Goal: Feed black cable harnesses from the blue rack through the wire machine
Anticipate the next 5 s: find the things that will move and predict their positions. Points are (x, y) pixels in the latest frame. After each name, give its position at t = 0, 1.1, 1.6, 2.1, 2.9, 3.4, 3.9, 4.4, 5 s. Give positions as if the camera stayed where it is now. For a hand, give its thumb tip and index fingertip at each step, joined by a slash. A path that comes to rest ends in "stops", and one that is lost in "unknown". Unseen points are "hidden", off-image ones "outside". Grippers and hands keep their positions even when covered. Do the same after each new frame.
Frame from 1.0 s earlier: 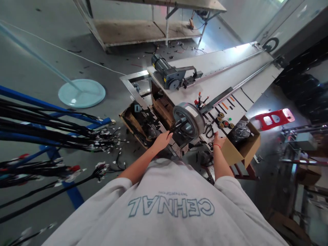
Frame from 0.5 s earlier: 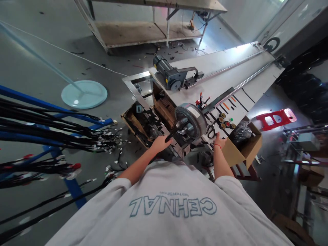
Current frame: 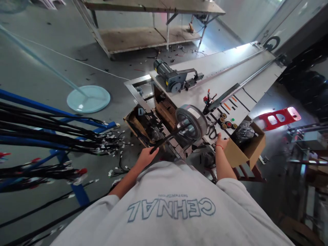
black cable harness with connectors: (163, 141) hidden hidden (168, 138) (159, 140) (168, 136) (171, 134) (163, 140) (168, 136)
right hand: (220, 134)/(227, 139) (219, 134)/(227, 140) (219, 134)/(227, 140) (219, 135)/(226, 140) (216, 135)/(225, 141) (216, 135)/(223, 141) (217, 135)/(223, 141) (216, 135)/(223, 141) (216, 129)/(222, 130)

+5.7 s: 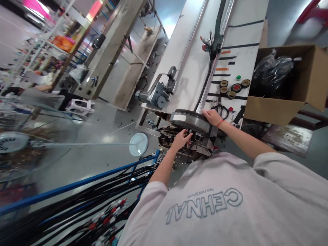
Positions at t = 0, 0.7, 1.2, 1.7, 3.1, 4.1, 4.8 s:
black cable harness with connectors: (188, 133) (193, 98) (183, 135) (189, 138) (187, 139) (183, 134) (184, 142)
black scissors: (219, 109) (198, 148) (229, 136) (216, 113) (218, 110) stops
left hand: (192, 133)/(190, 134) (178, 127)/(176, 125) (183, 133)/(187, 141) (191, 131)/(194, 132) (186, 150)/(188, 154) (181, 136)/(184, 138) (186, 142)/(187, 143)
right hand: (201, 109)/(202, 115) (192, 139)/(193, 156) (223, 133)/(227, 146) (218, 109)/(223, 109) (227, 86)/(238, 79) (189, 133)/(187, 134) (187, 140)/(182, 138)

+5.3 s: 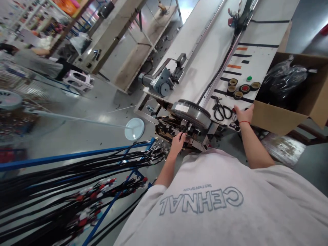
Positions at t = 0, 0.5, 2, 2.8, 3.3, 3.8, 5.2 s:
black cable harness with connectors: (183, 135) (180, 139) (183, 134) (176, 151) (175, 151) (178, 151) hidden
left hand: (184, 134)/(186, 136) (182, 143)/(181, 147) (185, 134)/(186, 139) (175, 159)/(175, 163) (176, 156)/(175, 162) (179, 157)/(178, 162) unknown

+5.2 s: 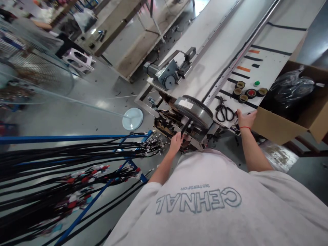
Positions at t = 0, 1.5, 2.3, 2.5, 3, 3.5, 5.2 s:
black cable harness with connectors: hidden (184, 135) (184, 130) (182, 134) (183, 131) (183, 132) (184, 126)
right hand: (237, 110)/(256, 110) (237, 110)/(256, 111) (237, 110)/(256, 111) (238, 110)/(257, 111) (238, 110)/(256, 111) (237, 110)/(256, 111) (182, 91)/(186, 101)

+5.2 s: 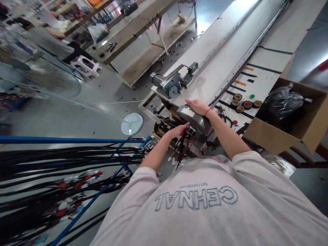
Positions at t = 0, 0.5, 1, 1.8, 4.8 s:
black cable harness with connectors: (184, 133) (180, 123) (178, 128) (182, 134) (192, 139)
black scissors: (224, 118) (225, 124) (187, 140) (226, 125) (226, 125)
left hand: (191, 124)/(188, 131) (180, 124)/(179, 122) (178, 124)/(177, 122) (182, 134)/(175, 140) (195, 140)/(194, 145)
right hand: (184, 100)/(187, 110) (225, 132)/(229, 127) (181, 132)/(181, 149) (199, 131)/(200, 140) unknown

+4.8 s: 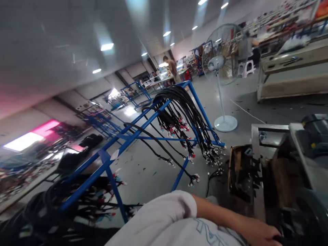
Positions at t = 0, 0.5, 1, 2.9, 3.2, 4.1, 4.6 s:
black cable harness with connectors: (281, 240) (212, 176) (163, 152) hidden hidden hidden hidden
black cable harness with connectors: hidden hidden hidden (220, 197) (247, 211) (261, 218) (221, 188)
left hand: outside (203, 163)/(199, 178) (151, 155)/(155, 168) (241, 162)/(243, 173) (260, 148)/(257, 149) (264, 212)/(250, 217) (220, 190)/(213, 193)

